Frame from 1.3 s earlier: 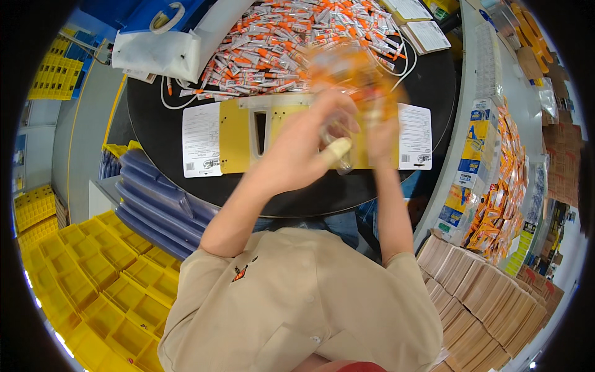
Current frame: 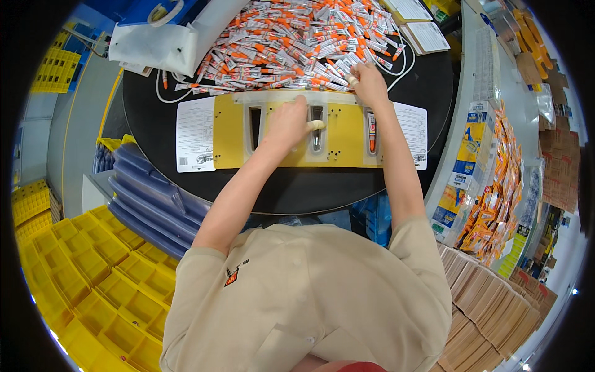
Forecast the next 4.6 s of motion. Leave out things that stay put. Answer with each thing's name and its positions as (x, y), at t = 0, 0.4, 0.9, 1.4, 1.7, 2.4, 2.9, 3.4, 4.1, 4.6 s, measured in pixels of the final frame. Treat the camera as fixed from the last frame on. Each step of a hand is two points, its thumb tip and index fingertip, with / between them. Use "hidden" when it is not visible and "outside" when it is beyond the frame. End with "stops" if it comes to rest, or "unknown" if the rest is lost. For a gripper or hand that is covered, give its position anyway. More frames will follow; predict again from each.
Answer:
orange-capped glue tube: (353, 74) (323, 113) (316, 128) (316, 128) (316, 128) hidden hidden hidden hidden hidden
orange-capped glue tube: hidden hidden hidden (258, 100) (256, 133) hidden hidden hidden hidden hidden
white printed backing card: (412, 136) (412, 136) (412, 136) (411, 136) (418, 134) (301, 141) (301, 141) (301, 141) hidden hidden
white printed backing card: hidden hidden hidden hidden hidden (348, 129) (359, 139) (359, 139) hidden hidden
white printed backing card: (195, 135) (195, 135) (195, 135) (195, 135) (195, 135) (235, 139) (243, 140) (197, 122) hidden hidden
left hand: (318, 124)/(299, 113) (269, 118)/(258, 112) (264, 87)/(255, 84) (264, 108)/(249, 99) (257, 129)/(232, 116) (211, 140)/(201, 129) (247, 146)/(242, 109) (274, 137)/(266, 111) (165, 199)/(155, 201) (174, 204)/(171, 206)
right hand: (352, 74)/(355, 68) (320, 104)/(327, 88) (378, 129)/(393, 106) (422, 134)/(430, 129) (436, 135)/(440, 132) (366, 130)/(370, 115) (432, 118)/(438, 117) (412, 162)/(406, 163) (428, 139)/(429, 146) (362, 190)/(366, 195)

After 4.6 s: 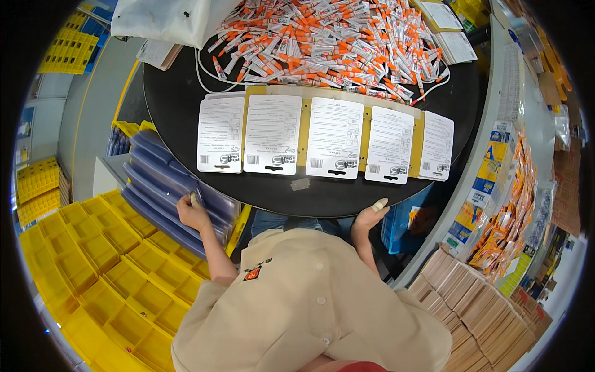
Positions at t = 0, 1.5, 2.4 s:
clear plastic blister: (198, 199) (404, 136) (401, 140)
orange-capped glue tube: hidden (435, 83) (401, 140)
left hand: (192, 196)/(189, 197) (401, 143)/(391, 121) (348, 126)/(325, 106)
right hand: (385, 198)/(387, 202) (434, 82)/(439, 76) (398, 76)/(401, 73)

